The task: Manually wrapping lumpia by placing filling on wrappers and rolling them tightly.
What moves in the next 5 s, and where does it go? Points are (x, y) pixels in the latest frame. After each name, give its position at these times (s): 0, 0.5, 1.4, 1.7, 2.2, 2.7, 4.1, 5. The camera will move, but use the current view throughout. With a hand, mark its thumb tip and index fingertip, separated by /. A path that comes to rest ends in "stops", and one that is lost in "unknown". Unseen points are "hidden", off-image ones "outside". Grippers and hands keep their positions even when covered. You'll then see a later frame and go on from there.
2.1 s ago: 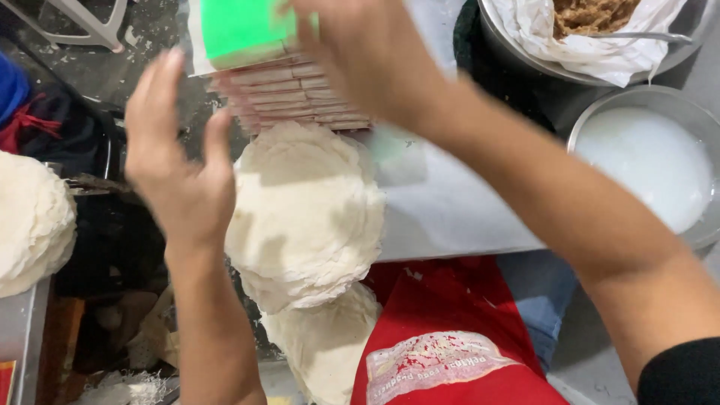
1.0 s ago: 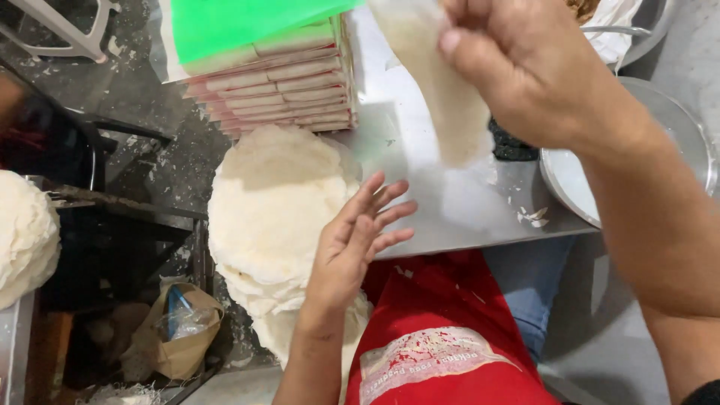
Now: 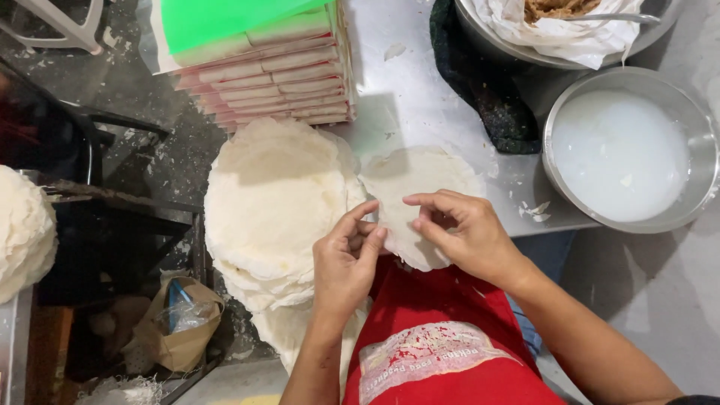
thin round lumpia wrapper: (419, 197) (420, 196) (421, 230) (418, 238) (456, 208) (486, 182) (415, 196) (437, 197)
thin round lumpia wrapper: hidden hidden hidden hidden (374, 221) (282, 212) (273, 214) (273, 214)
metal fork: (605, 17) (605, 17) (605, 17) (605, 17) (605, 17) (605, 17) (605, 17) (590, 10)
left hand: (379, 230)/(374, 203) (375, 230)/(375, 204) (376, 223)/(383, 215) (395, 204)/(401, 202) (339, 196)/(348, 200) (208, 185)/(203, 173) (424, 247)/(421, 248) (424, 248)/(420, 251)
right hand: (415, 223)/(406, 202) (428, 209)/(418, 202) (442, 193)/(431, 188) (437, 212)/(429, 204) (462, 172)/(464, 171) (481, 163)/(464, 159) (389, 194)/(404, 148) (633, 16)/(602, 17)

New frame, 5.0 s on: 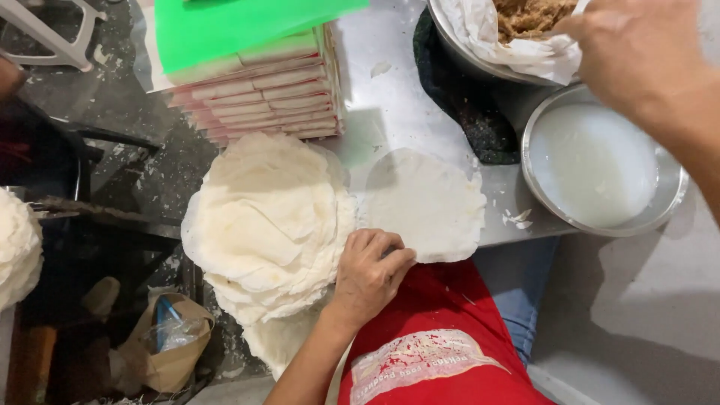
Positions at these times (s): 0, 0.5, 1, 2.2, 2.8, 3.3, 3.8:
thin round lumpia wrapper: (425, 206) (425, 206) (425, 206) (425, 206) (425, 206) (432, 193) (420, 197)
metal fork: (558, 33) hidden hidden (479, 224) (480, 152) (532, 97) (591, 35)
left hand: (413, 256)/(409, 259) (414, 257)/(411, 258) (413, 257)/(409, 261) (412, 251)/(407, 258) (418, 238)/(409, 245) (391, 187)/(401, 182) (414, 234)/(419, 232)

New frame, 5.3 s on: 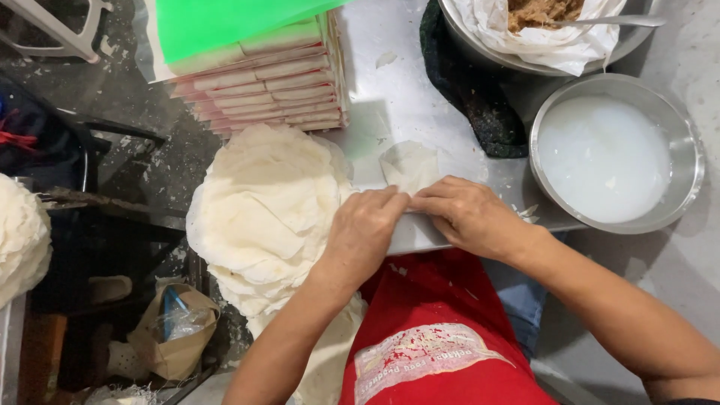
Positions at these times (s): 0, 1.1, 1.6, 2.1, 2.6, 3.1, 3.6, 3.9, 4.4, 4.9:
thin round lumpia wrapper: (409, 180) (414, 176) (415, 169) (414, 153) (413, 130) (353, 89) (274, 34) outside stops
thin round lumpia wrapper: (270, 214) (270, 214) (270, 214) (270, 214) (270, 214) (270, 214) (270, 214) (268, 222) (436, 207) (428, 197)
left hand: (391, 206)/(402, 207) (396, 187)/(400, 190) (392, 179)/(394, 183) (394, 166)/(394, 154) (403, 119)/(393, 102) outside/(144, 21) (176, 70)/(167, 49) (288, 253)/(258, 220) (368, 163)/(363, 156) (424, 261)/(416, 245)
right hand: (430, 211)/(412, 209) (429, 191)/(426, 190) (432, 179)/(427, 173) (434, 156)/(426, 152) (423, 144)/(421, 118) unknown

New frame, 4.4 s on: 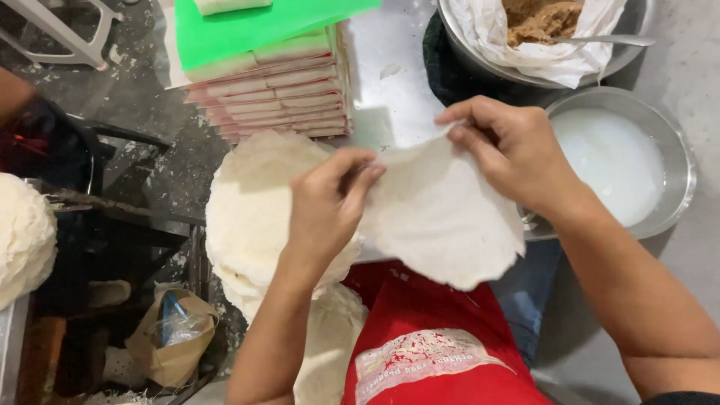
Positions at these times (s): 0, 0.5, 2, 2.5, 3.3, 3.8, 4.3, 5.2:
metal fork: (599, 38) (599, 38) (568, 35) (558, 65) (539, 119) (507, 220) (484, 225) (465, 207)
left hand: (376, 168)/(372, 161) (428, 265)/(420, 249) (417, 245)/(425, 256) (418, 244)/(424, 255) (411, 238)/(420, 254) (417, 238)/(415, 246) (412, 247)/(418, 252) (416, 248)/(417, 253)
right hand: (454, 136)/(443, 123) (541, 197)/(549, 185) (609, 44)/(576, 40) unknown

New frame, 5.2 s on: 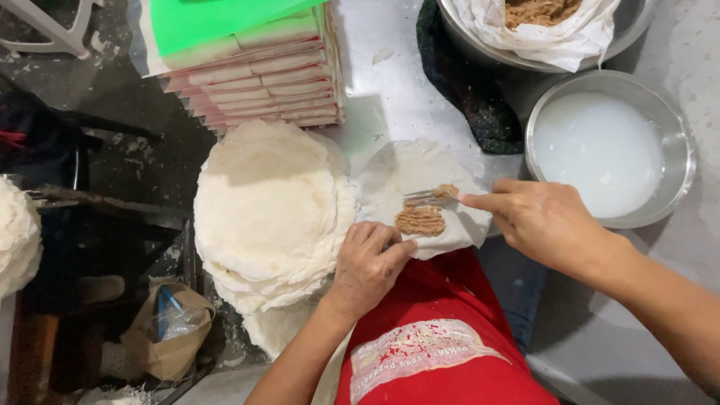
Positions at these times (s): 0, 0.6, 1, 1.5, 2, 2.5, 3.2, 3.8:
thin round lumpia wrapper: (423, 198) (437, 182) (414, 174) (424, 181) (431, 179) (399, 180) (412, 178) (412, 173)
metal fork: (459, 198) (529, 106) (593, 22) stops
left hand: (409, 242)/(411, 246) (405, 177)/(409, 164) (410, 196)/(418, 192) (419, 215)/(419, 215) (414, 207)/(441, 195) (358, 212)/(368, 212) (405, 208)/(407, 204) (393, 189)/(400, 189)
right hand: (501, 211)/(467, 196) (583, 30)/(554, 22) (427, 204)/(427, 199) (432, 213)/(435, 218) (470, 200)/(462, 191) (429, 196)/(408, 168) (422, 208)/(418, 203) (424, 192)/(423, 192)

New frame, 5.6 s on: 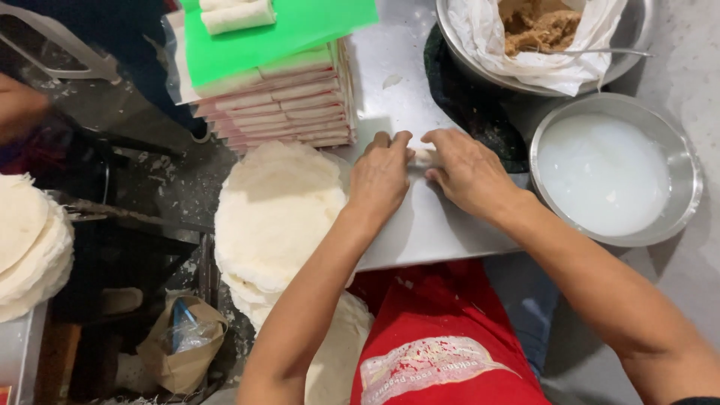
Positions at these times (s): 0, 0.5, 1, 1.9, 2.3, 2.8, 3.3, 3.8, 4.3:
thin round lumpia wrapper: (422, 159) hidden hidden (230, 36) stops
thin round lumpia wrapper: hidden (281, 214) (281, 214) (302, 226) (400, 174) (398, 206) (399, 205) (395, 221) (393, 203)
left hand: (403, 153)/(403, 142) (162, 39)/(172, 26) (191, 52)/(179, 31) (265, 244)/(262, 214) (350, 169)/(308, 131) (357, 253)/(328, 211) (366, 250)/(338, 200) (353, 212)/(344, 179) (329, 184)/(335, 183)

